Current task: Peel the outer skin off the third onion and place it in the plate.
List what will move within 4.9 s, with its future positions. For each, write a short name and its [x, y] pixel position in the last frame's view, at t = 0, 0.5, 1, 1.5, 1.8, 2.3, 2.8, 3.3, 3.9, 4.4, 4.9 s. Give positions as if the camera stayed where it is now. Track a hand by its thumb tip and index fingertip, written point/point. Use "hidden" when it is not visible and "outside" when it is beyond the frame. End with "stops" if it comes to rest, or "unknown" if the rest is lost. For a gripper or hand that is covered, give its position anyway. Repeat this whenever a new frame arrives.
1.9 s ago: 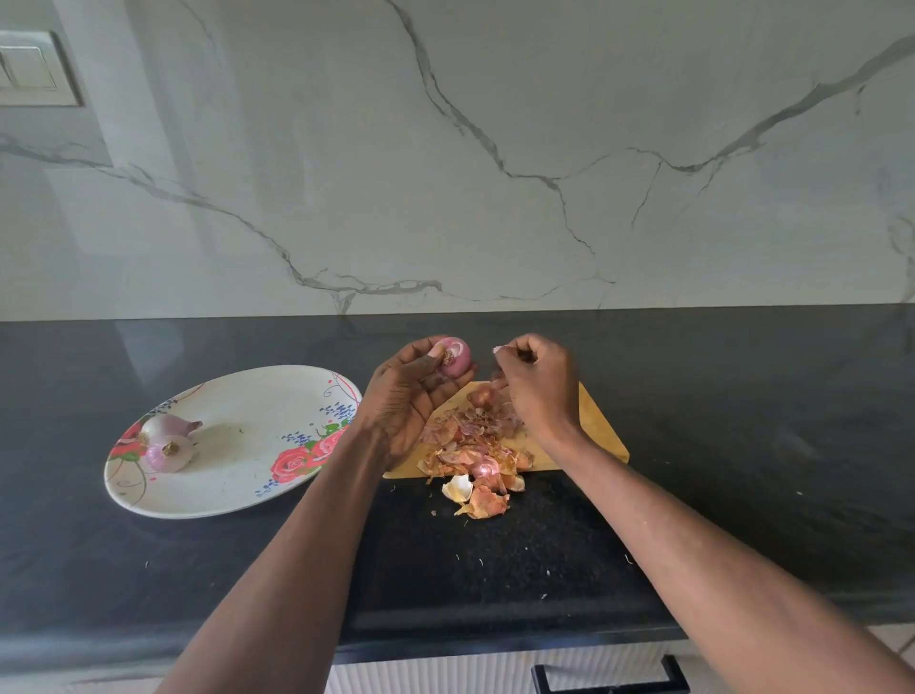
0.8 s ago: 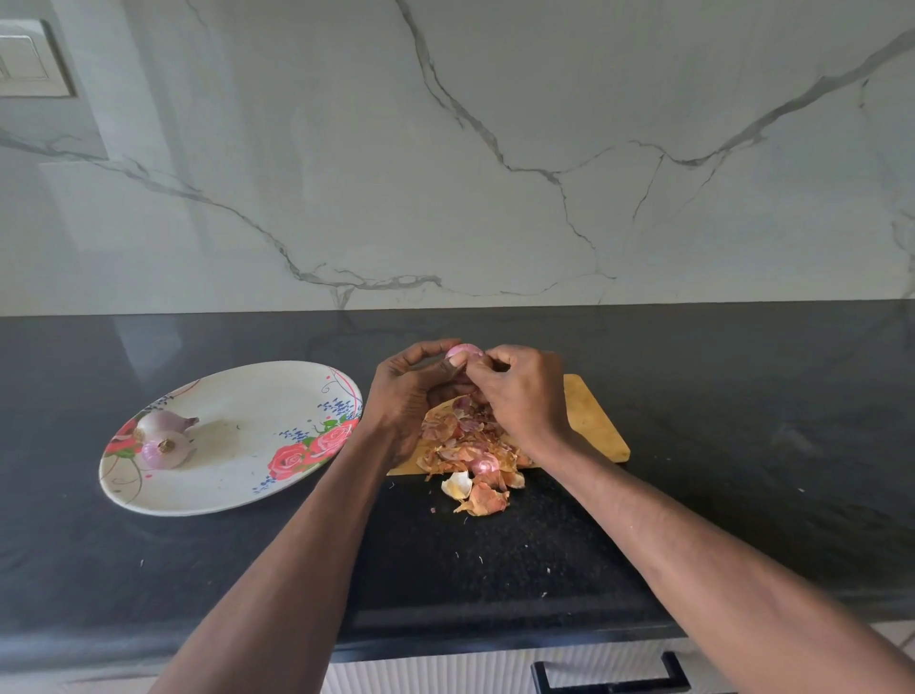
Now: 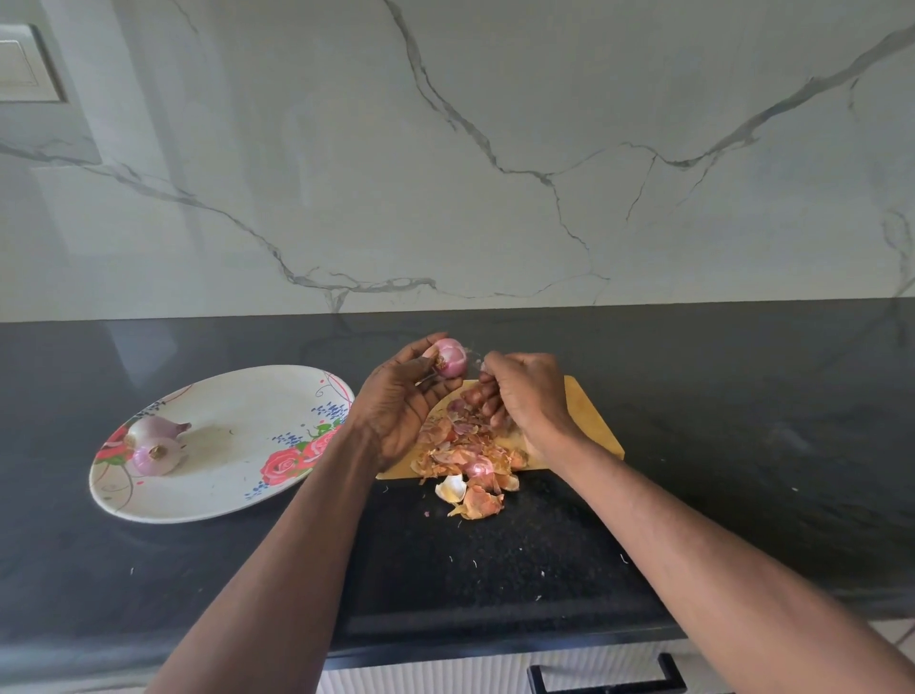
left hand: [435, 359]/[447, 343] [437, 348]/[444, 360] [450, 363]/[457, 355] [452, 365]/[460, 358] [443, 370]/[457, 361] [441, 366]/[455, 352] [449, 356]/[454, 348] [455, 362]/[462, 354] [441, 353]/[446, 354] [449, 359]/[452, 360] [429, 348]/[444, 345]
right hand: [489, 369]/[481, 388] [451, 365]/[461, 341] [462, 368]/[463, 360] [463, 362]/[459, 367] [462, 361]/[463, 365] [484, 357]/[486, 335] [453, 361]/[459, 346] [455, 364]/[457, 367] [449, 355]/[451, 356] [463, 366]/[464, 368] [460, 352]/[458, 372]

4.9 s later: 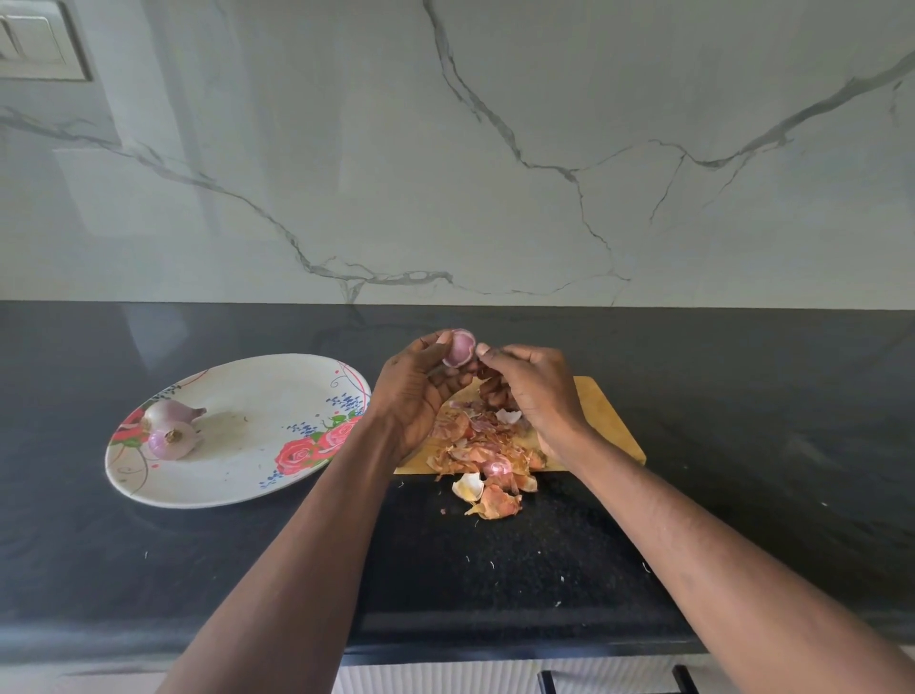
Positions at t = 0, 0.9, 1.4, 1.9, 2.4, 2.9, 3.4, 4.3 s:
small red onion: [459, 348] [481, 359] [465, 348] [460, 355] [471, 358] [469, 363] [474, 366] [458, 352]
left hand: [449, 343]/[464, 340] [474, 351]/[486, 354] [453, 339]/[470, 346] [454, 335]/[468, 353] [464, 339]/[474, 358] [463, 343]/[478, 361] [471, 352]/[483, 364] [445, 343]/[460, 352]
right hand: [481, 348]/[478, 368] [480, 350]/[480, 370] [504, 359]/[500, 363] [468, 357]/[479, 340] [489, 361]/[484, 348] [483, 348]/[481, 347] [464, 364]/[475, 373] [467, 355]/[470, 366]

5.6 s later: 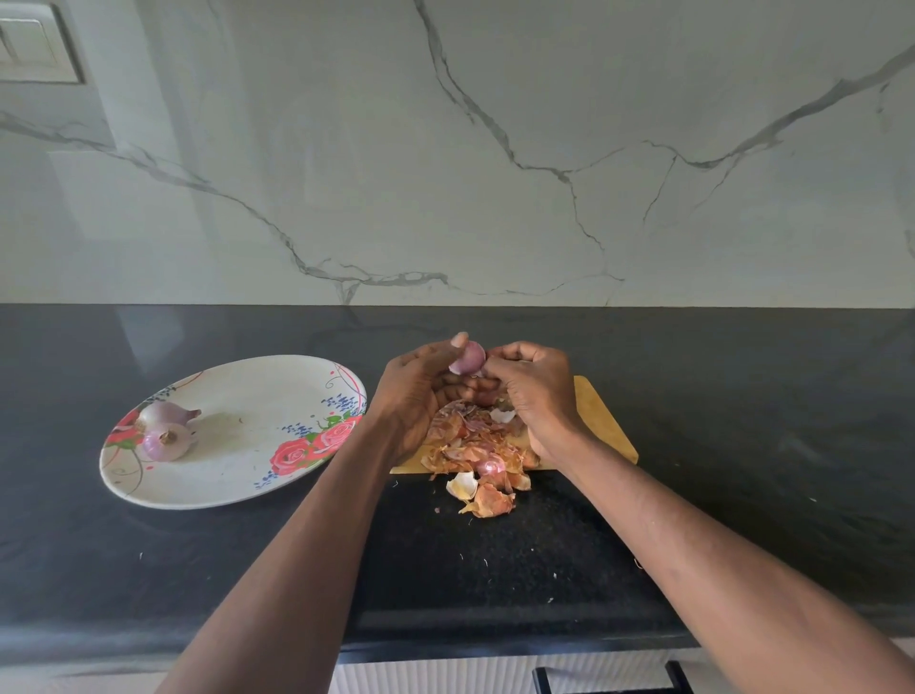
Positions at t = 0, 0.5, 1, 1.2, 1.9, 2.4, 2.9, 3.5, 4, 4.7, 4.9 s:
small red onion: [469, 358] [462, 357] [447, 350] [453, 347] [471, 355] [465, 353] [453, 352] [469, 360] [466, 358] [460, 355] [451, 352]
left hand: [464, 346]/[475, 357] [451, 346]/[465, 364] [434, 343]/[454, 348] [441, 344]/[459, 347] [467, 352]/[479, 356] [456, 350]/[466, 352] [444, 351]/[457, 337] [463, 362]/[476, 353] [453, 355]/[474, 353] [452, 344]/[461, 355] [440, 349]/[453, 351]
right hand: [474, 365]/[482, 364] [486, 364]/[485, 358] [480, 357]/[478, 380] [465, 354]/[471, 340] [473, 348]/[472, 364] [493, 360]/[487, 363] [470, 363]/[469, 355] [472, 361]/[472, 367] [494, 353]/[490, 359] [492, 356]/[489, 354] [492, 355]/[493, 352]

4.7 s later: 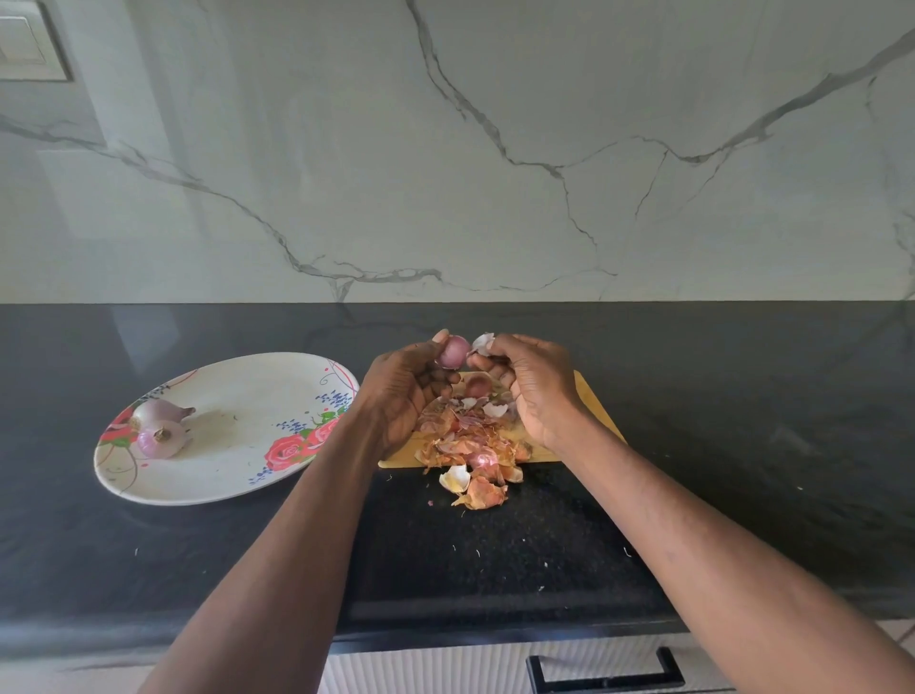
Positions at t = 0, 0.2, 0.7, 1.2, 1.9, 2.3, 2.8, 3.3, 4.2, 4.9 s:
small red onion: [453, 351] [444, 348] [427, 348] [447, 349] [462, 353] [461, 355] [451, 352] [436, 343] [465, 359] [460, 354]
left hand: [445, 340]/[454, 351] [432, 344]/[446, 346] [414, 348]/[427, 348] [435, 345]/[448, 345] [457, 355]/[471, 348] [458, 349]/[471, 357] [443, 347]/[454, 347] [431, 341]/[439, 336] [461, 366]/[469, 350] [459, 351]/[464, 347]
right hand: [484, 351]/[482, 349] [484, 350]/[486, 347] [487, 354]/[485, 367] [462, 351]/[467, 339] [468, 350]/[472, 357] [479, 355]/[476, 356] [482, 363]/[477, 369] [475, 370]/[466, 366] [462, 354]/[471, 375] [484, 348]/[481, 350]

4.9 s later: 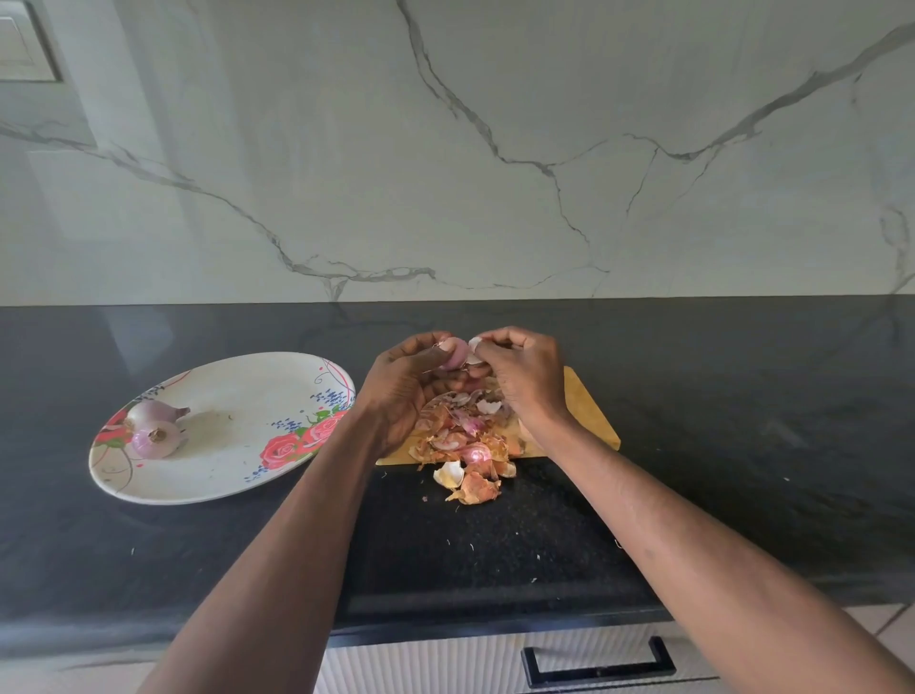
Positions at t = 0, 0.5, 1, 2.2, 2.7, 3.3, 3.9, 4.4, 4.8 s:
small red onion: [453, 352] [452, 356] [434, 347] [455, 354] [458, 353] [443, 347] [452, 354] [440, 346] [448, 344]
left hand: [452, 349]/[457, 344] [455, 352]/[457, 348] [427, 347]/[431, 341] [461, 347]/[452, 347] [463, 343]/[462, 342] [437, 343]/[439, 338] [450, 349]/[446, 345] [430, 342]/[442, 332] [435, 347]/[447, 335]
right hand: [477, 346]/[474, 347] [464, 355]/[465, 352] [465, 365]/[469, 356] [460, 347]/[463, 361] [462, 347]/[469, 361] [448, 351]/[455, 337] [469, 349]/[459, 363] [459, 349]/[461, 325] [464, 346]/[460, 346]

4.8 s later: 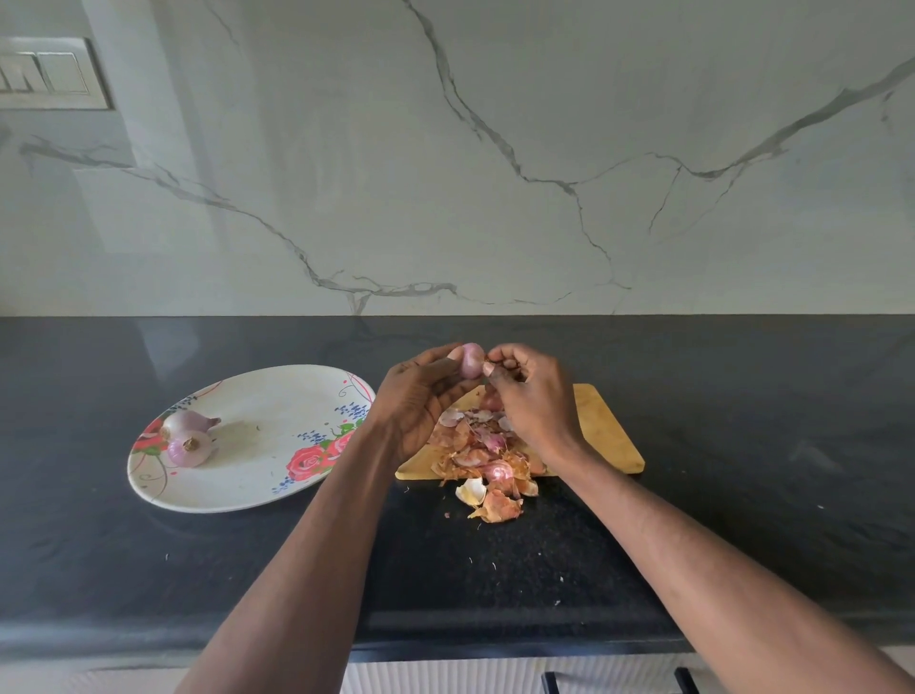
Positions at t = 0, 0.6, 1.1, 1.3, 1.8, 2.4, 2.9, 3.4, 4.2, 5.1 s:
small red onion: [470, 361] [468, 373] [465, 374] [469, 372] [454, 363] [469, 374] [455, 359] [475, 360] [473, 382] [459, 382]
left hand: [458, 364]/[469, 352] [465, 361]/[473, 364] [459, 361]/[470, 369] [466, 360]/[477, 370] [439, 357]/[457, 355] [461, 367]/[478, 371] [449, 360]/[460, 353] [468, 361]/[472, 353] [478, 361]/[472, 379] [464, 356]/[464, 390]
right hand: [486, 363]/[483, 363] [472, 376]/[473, 350] [479, 376]/[477, 371] [490, 365]/[486, 365] [481, 373]/[479, 342] [488, 374]/[485, 372] [477, 373]/[483, 354] [492, 366]/[487, 374] [488, 374]/[483, 380] [474, 384]/[469, 371]

